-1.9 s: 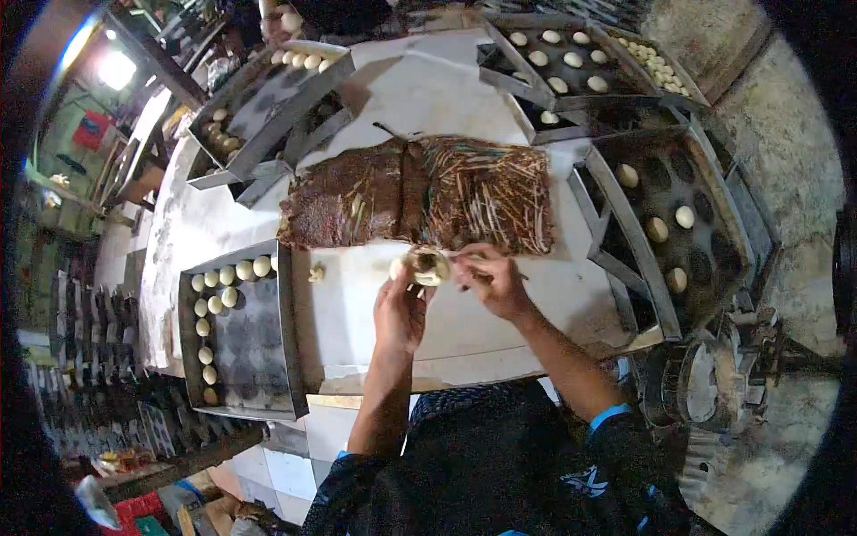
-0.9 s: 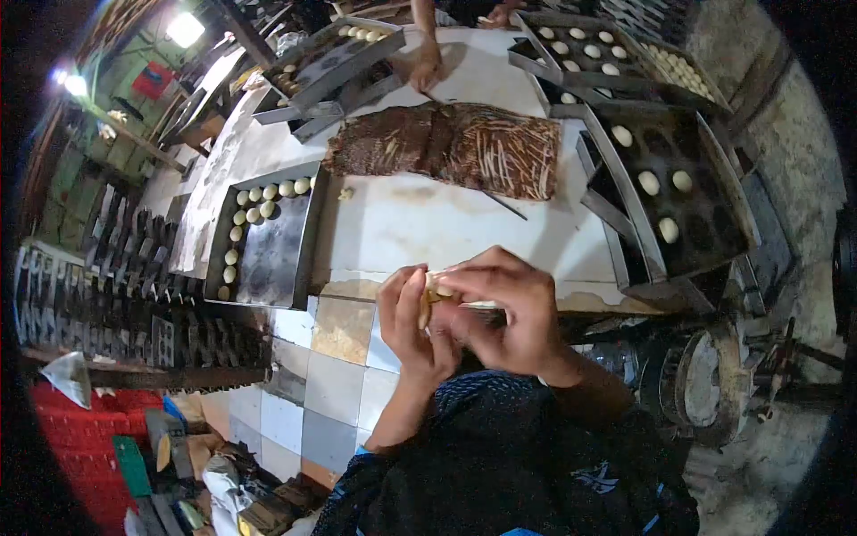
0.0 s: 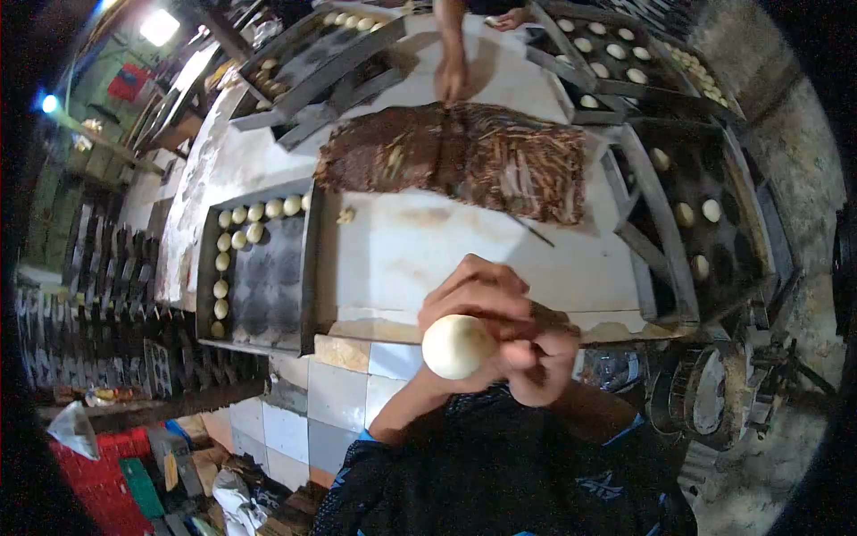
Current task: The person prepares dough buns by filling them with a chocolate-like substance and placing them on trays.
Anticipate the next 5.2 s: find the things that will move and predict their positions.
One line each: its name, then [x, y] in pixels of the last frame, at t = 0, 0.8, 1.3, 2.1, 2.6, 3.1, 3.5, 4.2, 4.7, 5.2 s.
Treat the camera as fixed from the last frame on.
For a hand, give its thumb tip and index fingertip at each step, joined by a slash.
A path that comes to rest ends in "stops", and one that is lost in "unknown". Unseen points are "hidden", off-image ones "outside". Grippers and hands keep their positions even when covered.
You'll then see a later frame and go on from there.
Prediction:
filled dough bun: [455, 346] [687, 156] stops
filled dough bun: [254, 232] [254, 232] [254, 232] [521, 301] [565, 351] [492, 292] [405, 238] [405, 234] [434, 213] [482, 221]
thin metal filling spoon: [534, 232] [534, 232] [534, 232] [534, 232] [534, 232] [534, 232] [508, 211] [470, 196] [488, 205] hidden
left hand: [538, 365]/[504, 292] [634, 233]/[624, 200] [277, 260]/[271, 260] [521, 360]/[474, 276] [642, 392]/[638, 357] [483, 281]/[502, 278] [369, 215]/[385, 199] [383, 201]/[391, 193] [409, 193]/[420, 187] [505, 248]/[471, 208]
right hand: [494, 352]/[491, 326] [687, 159]/[689, 142] [693, 152]/[694, 127] [523, 325]/[523, 298] [636, 370]/[630, 359] [522, 243]/[513, 242] [528, 223]/[521, 205] [476, 197]/[473, 199] [516, 212]/[507, 197] [501, 231]/[507, 216]

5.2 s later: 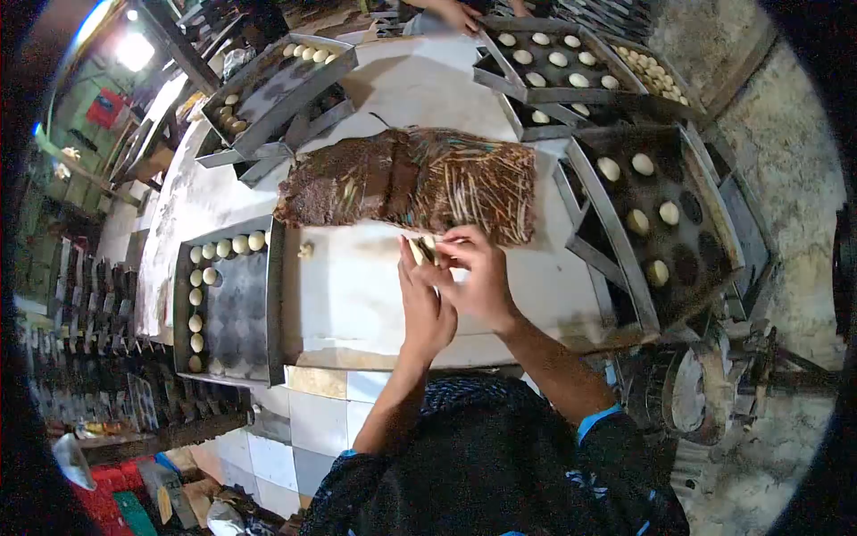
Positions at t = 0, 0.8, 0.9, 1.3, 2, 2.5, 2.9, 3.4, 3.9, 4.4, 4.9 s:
filled dough bun: [426, 251] [405, 454] [363, 463] [248, 459] [612, 335] [717, 256] [692, 255] [688, 277] [688, 277] hidden hidden
left hand: [443, 277]/[407, 242] [447, 448]/[403, 433] [392, 478]/[351, 434] [262, 486]/[240, 437] [618, 336]/[604, 314] [661, 329]/[660, 300] [554, 338]/[544, 322] [317, 500]/[305, 494] [246, 507]/[248, 511] [299, 505]/[304, 508] [297, 528]/[304, 533]
right hand: [435, 262]/[441, 247] [433, 481]/[432, 463] [382, 483]/[379, 469] [275, 480]/[261, 469] [643, 363]/[648, 328] [710, 257]/[707, 246] [686, 269]/[693, 232] [357, 459]/[335, 443] [409, 414]/[416, 401] [238, 422]/[250, 417] [252, 521]/[263, 517]

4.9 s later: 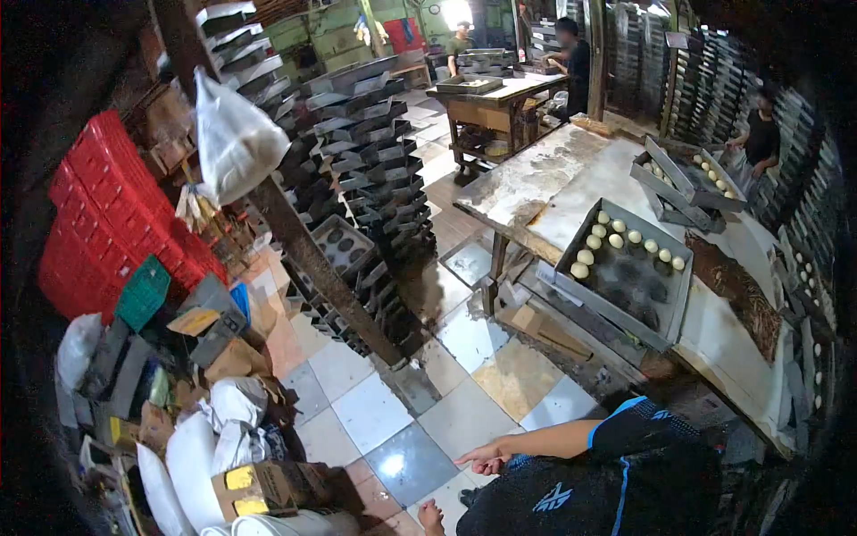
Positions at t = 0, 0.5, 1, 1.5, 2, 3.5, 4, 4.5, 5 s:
left hand: [436, 499]/[438, 508] outside [441, 532]/[447, 534] outside outside [410, 535]/outside outside outside outside
right hand: [453, 462]/[482, 466] [442, 504]/[472, 504] [481, 493]/[511, 500] [490, 459]/[501, 468] outside [496, 427]/[504, 425] [399, 486]/[408, 484] unknown

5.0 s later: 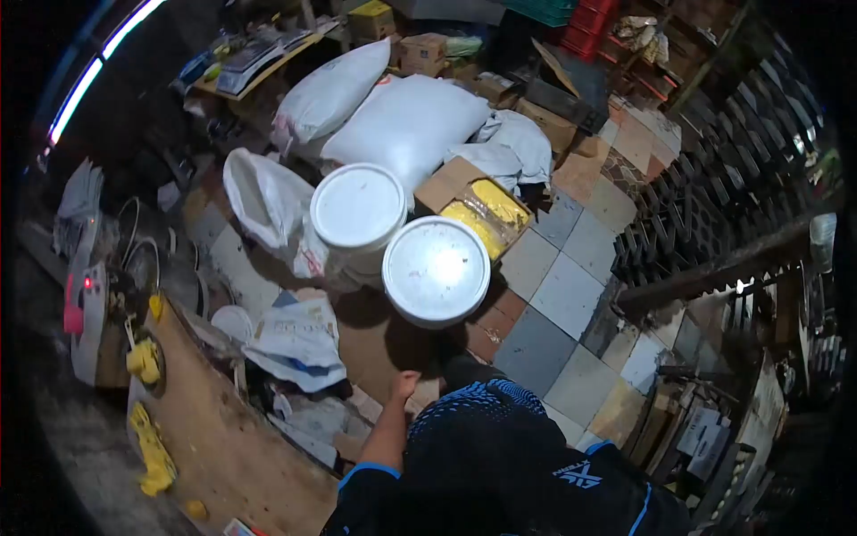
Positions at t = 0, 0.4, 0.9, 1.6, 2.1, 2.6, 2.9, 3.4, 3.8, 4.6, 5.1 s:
left hand: [418, 375]/[419, 376] [411, 304]/[414, 315] [382, 252]/[383, 263] [360, 262]/[363, 271] [325, 278]/[328, 284] [321, 270]/[324, 275] [304, 242]/[307, 247] [299, 235]/[303, 239] [270, 273]/[268, 277] [179, 253]/[185, 259] [188, 264]/[194, 269]
right hand: [528, 427]/[531, 427] [552, 293]/[550, 288] [422, 408]/[421, 417] [448, 381]/[446, 386] [441, 387]/[439, 388] [462, 380]/[456, 388] [374, 321]/[375, 333] [365, 338]/[372, 345] [296, 254]/[307, 263] [196, 169]/[199, 173] [132, 178]/[133, 178]

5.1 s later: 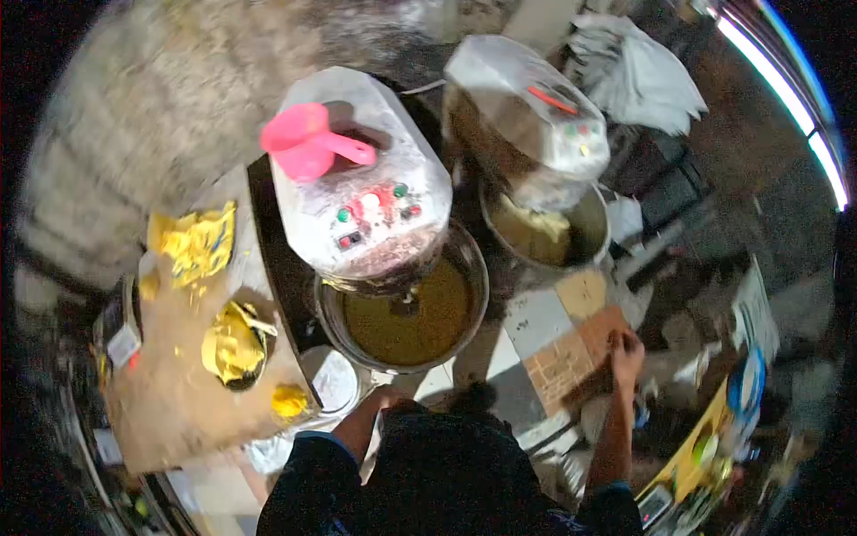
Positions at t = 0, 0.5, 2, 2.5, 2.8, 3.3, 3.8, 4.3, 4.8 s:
pink plastic water scoop: [305, 141] [304, 143] [573, 236] [569, 241] [568, 243] [564, 251] stops
left hand: [406, 397]/[400, 400] [410, 411]/[415, 410] [503, 365]/[502, 363] [525, 373]/[523, 374] [522, 373]/[520, 374] [518, 375]/[518, 376] [526, 370]/[526, 373] stops
right hand: [613, 336]/[614, 334] [320, 133]/[328, 142] [602, 227]/[600, 237] [598, 238]/[593, 229] [598, 239]/[593, 234] [595, 246]/[588, 242] [590, 245]/[585, 249] [590, 247]/[584, 252] [593, 244]/[591, 249]

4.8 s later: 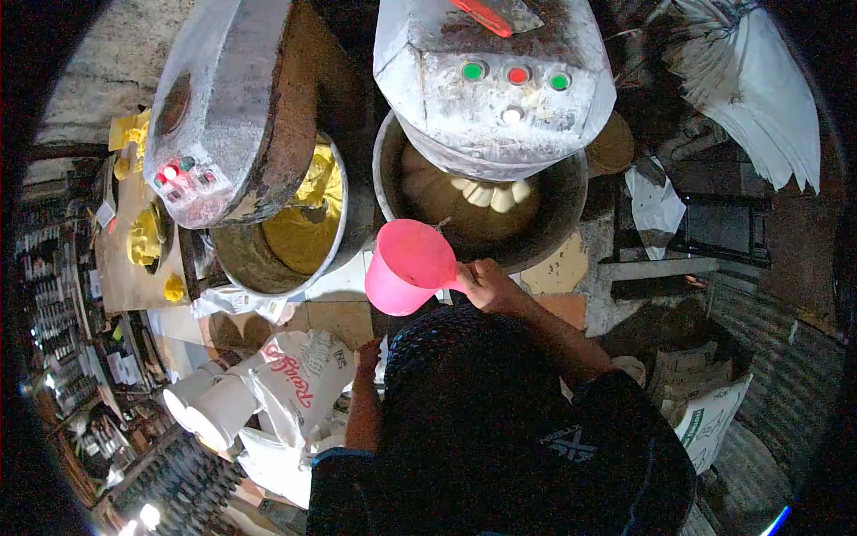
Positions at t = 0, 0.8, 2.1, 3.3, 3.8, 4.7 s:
pink plastic water scoop: [412, 267] [406, 268] [402, 270] [134, 124] [171, 75] hidden
left hand: [378, 337]/[380, 343] [377, 339]/[380, 342] [379, 340]/[379, 342] [356, 397]/[367, 401] [307, 399]/[313, 398] [223, 379]/[227, 379]
right hand: [454, 274]/[456, 276] [449, 271]/[453, 277] [445, 272]/[451, 277] [136, 100]/[162, 103] [170, 54]/[186, 57] [88, 330]/[88, 329]

